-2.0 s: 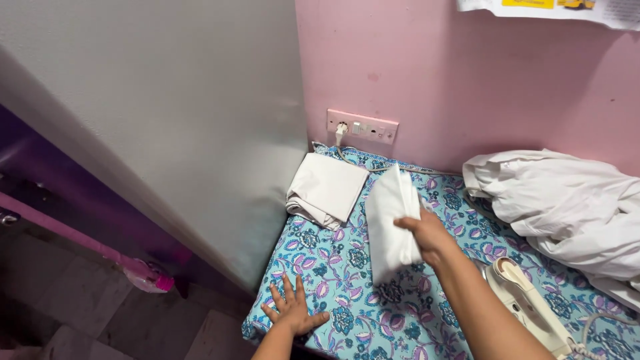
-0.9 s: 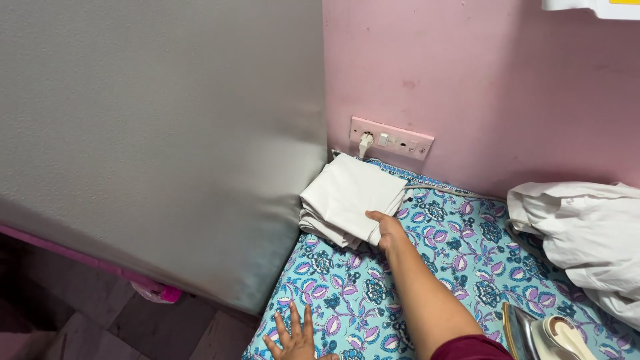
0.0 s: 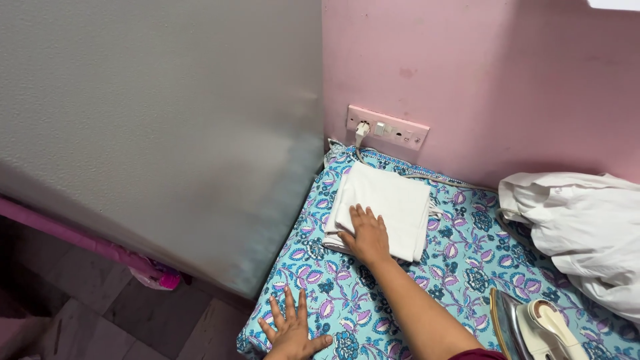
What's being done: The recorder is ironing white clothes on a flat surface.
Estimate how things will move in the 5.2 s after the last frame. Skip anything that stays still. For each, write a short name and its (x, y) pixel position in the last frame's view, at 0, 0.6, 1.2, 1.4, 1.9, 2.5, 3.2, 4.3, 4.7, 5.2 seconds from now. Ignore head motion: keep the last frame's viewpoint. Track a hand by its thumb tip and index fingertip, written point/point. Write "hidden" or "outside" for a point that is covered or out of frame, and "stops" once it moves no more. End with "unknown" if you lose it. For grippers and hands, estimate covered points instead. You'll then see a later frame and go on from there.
folded white garment: (385, 207) (378, 212) (373, 205) (345, 199) (341, 202) stops
folded white garment: (335, 241) (335, 241) (330, 231) (309, 236) stops
cream electric iron: (536, 328) (536, 328) (536, 328) (536, 328) (536, 328) (536, 328) (525, 332) outside outside outside
left hand: (334, 343)/(300, 293) (335, 341)/(300, 291) (335, 343)/(302, 291) (336, 342)/(303, 290) (335, 341)/(303, 290) (332, 341)/(300, 291) outside/(426, 341) outside/(465, 359) stops
right hand: (341, 233)/(355, 207) (338, 242)/(342, 218) (346, 237)/(342, 212) (320, 226)/(315, 209) (316, 263)/(315, 229) (386, 347)/(384, 317) outside outside outside outside

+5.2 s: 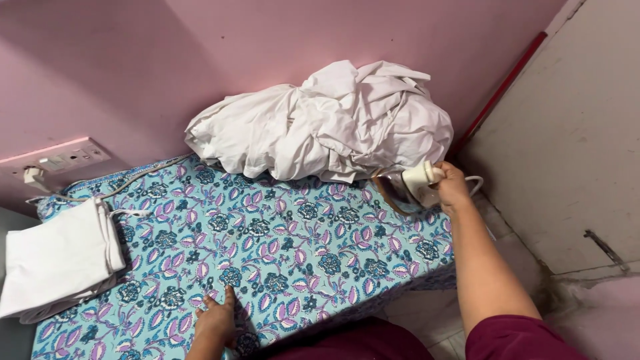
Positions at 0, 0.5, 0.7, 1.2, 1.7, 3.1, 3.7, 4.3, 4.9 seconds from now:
cream electric iron: (410, 188) (414, 186) (423, 183) stops
white drawstring trousers: hidden hidden hidden hidden (321, 129) (215, 260) (189, 291) (169, 302) (189, 282)
left hand: (229, 346)/(229, 285) (228, 345)/(225, 285) (227, 343)/(225, 284) (224, 306)/(223, 284) (231, 329)/(221, 284) (232, 329)/(223, 322) (245, 311)/(237, 293) (146, 323)/(122, 311) (139, 310)/(120, 285)
right hand: (431, 178)/(427, 169) (430, 184)/(428, 169) (440, 182)/(436, 170) (488, 140)/(490, 131) (323, 168)/(327, 147) (291, 306)/(288, 290) (212, 344)/(206, 329) (308, 256)/(294, 248) (304, 222)/(307, 201)

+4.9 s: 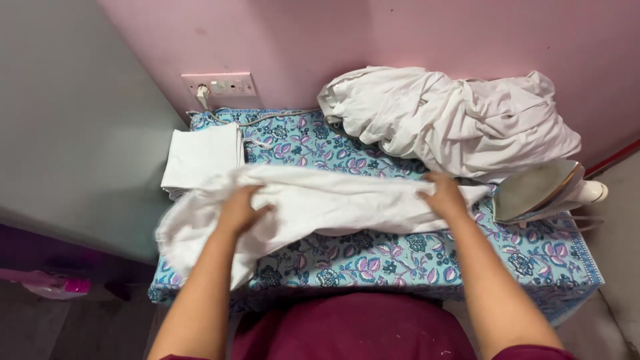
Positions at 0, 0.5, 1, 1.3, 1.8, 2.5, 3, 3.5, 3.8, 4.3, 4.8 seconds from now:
white drawstring trousers: (310, 205) (313, 212) (294, 214) (258, 233) (259, 246) (263, 71) (293, 192) (289, 205) (296, 229) (310, 230) (320, 221)
left hand: (273, 209)/(263, 186) (252, 242)/(254, 232) (168, 205)/(163, 197) (110, 232)/(100, 231) (91, 255)/(92, 253) (48, 68)/(45, 50) (193, 238)/(191, 233) (185, 261)/(173, 270) (193, 294)/(191, 292) (305, 233)/(309, 227) (283, 196)/(282, 180)
right hand: (416, 193)/(423, 177) (398, 250)/(404, 224) (424, 189)/(422, 191) (385, 221)/(388, 215) (354, 234)/(359, 227) outside (421, 200)/(427, 197) (407, 190)/(414, 190) (410, 252)/(420, 247) (440, 233)/(442, 224) (457, 234)/(461, 239)

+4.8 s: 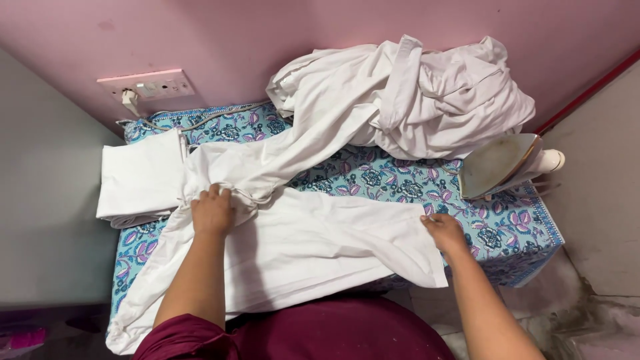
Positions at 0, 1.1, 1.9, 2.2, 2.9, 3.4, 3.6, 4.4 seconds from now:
white drawstring trousers: (280, 230) (290, 210) (272, 216) (275, 219) (279, 224) (273, 241) (272, 248) (274, 248)
left hand: (233, 210)/(230, 192) (207, 156)/(204, 156) (304, 274)/(293, 262) (294, 277)/(287, 275) (288, 282)/(280, 281) (284, 325)/(281, 318) (279, 330)/(278, 325) (249, 228)/(257, 217)
right hand: (422, 218)/(427, 220) (432, 194)/(431, 183) (418, 211)/(432, 197) (422, 218)/(439, 207) (439, 200)/(438, 204) (434, 237)/(442, 236) (412, 223)/(423, 218) (391, 208)/(394, 201)

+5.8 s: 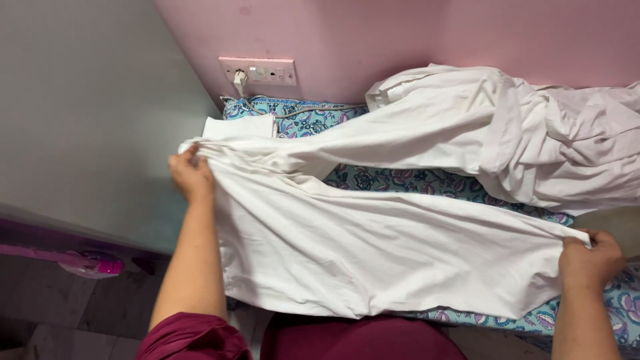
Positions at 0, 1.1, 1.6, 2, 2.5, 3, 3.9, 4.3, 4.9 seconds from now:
white drawstring trousers: (345, 230) (358, 236) (346, 214) (335, 211) (356, 228) (341, 212) (332, 223) (333, 237) (333, 241)
left hand: (204, 159)/(197, 147) (275, 162)/(275, 160) (211, 135)/(218, 125) (182, 134)/(188, 124) (231, 103)/(236, 93) (274, 200)/(268, 194) (180, 264)/(181, 262) (202, 296)/(193, 303) (382, 320)/(382, 309)
right hand: (577, 242)/(580, 236) (568, 249)/(568, 240) (583, 250)/(577, 239) (586, 236)/(582, 225) (551, 222)/(545, 217) (500, 238)/(526, 232) (531, 279)/(547, 268) (535, 307)/(546, 292) (507, 263)/(531, 261)

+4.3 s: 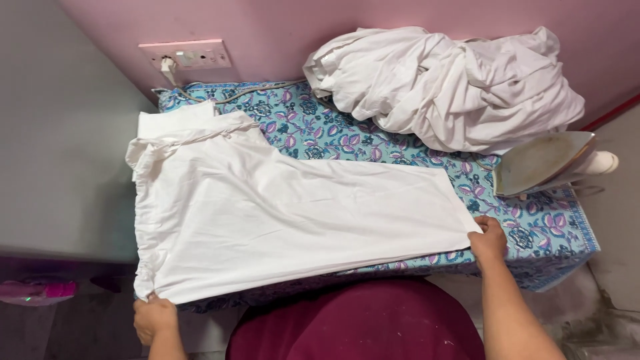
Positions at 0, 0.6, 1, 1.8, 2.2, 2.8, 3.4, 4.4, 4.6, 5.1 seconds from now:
white drawstring trousers: (280, 210) (279, 213) (284, 215) (287, 208) (296, 212) (298, 210) (295, 202) (281, 189) (279, 187) (282, 195)
left hand: (154, 296)/(147, 306) (335, 275)/(334, 265) (333, 282)/(337, 279) (361, 271)/(358, 265) (291, 184)/(271, 176) (301, 159)/(290, 165) (285, 146)/(286, 146) (354, 170)/(352, 152) (369, 201)/(371, 190) (315, 253)/(308, 234)
right hand: (470, 234)/(478, 220) (441, 200)/(461, 195) (445, 199)/(461, 200) (435, 169)/(449, 164) (443, 176)/(452, 175) (433, 168)/(443, 168) (435, 165)/(444, 166) (407, 170)/(420, 158) (376, 196)/(381, 173) (378, 211)/(392, 190)

